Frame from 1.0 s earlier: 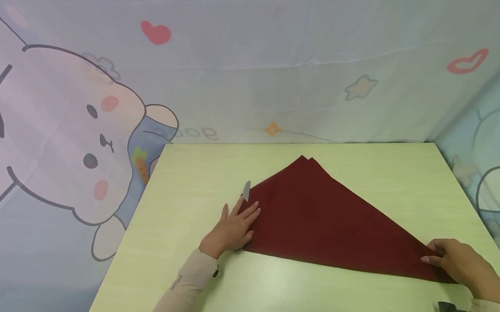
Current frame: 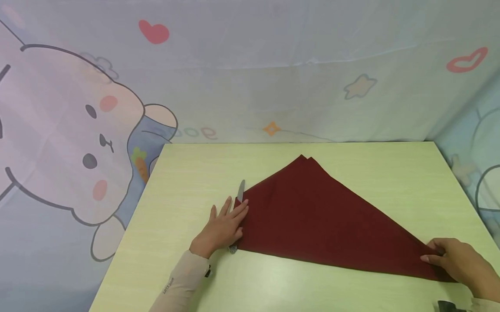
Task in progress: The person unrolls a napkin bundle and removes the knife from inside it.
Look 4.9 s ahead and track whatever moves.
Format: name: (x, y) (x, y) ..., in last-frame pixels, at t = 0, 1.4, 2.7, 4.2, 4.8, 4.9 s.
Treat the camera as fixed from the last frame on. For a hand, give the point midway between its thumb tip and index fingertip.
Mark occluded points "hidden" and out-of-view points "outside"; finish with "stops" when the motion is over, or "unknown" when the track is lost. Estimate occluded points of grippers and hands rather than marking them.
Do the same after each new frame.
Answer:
silver table knife: (237, 213) (229, 212) (221, 211) (218, 210) (209, 210) (209, 210)
left hand: (244, 213) (239, 218) (224, 215) (222, 216) (209, 215) (209, 215)

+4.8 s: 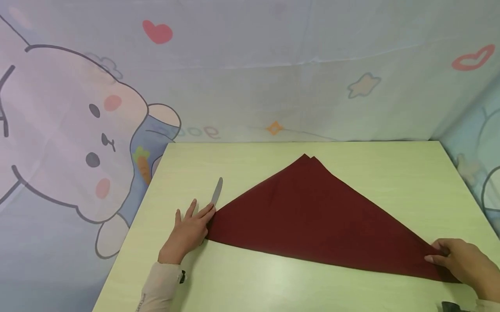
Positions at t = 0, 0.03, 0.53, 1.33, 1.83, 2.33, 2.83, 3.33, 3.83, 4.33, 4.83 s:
silver table knife: (212, 209) (212, 209) (212, 209) (210, 209) (208, 209) (203, 209) stops
left hand: (212, 214) (212, 214) (222, 216) unknown

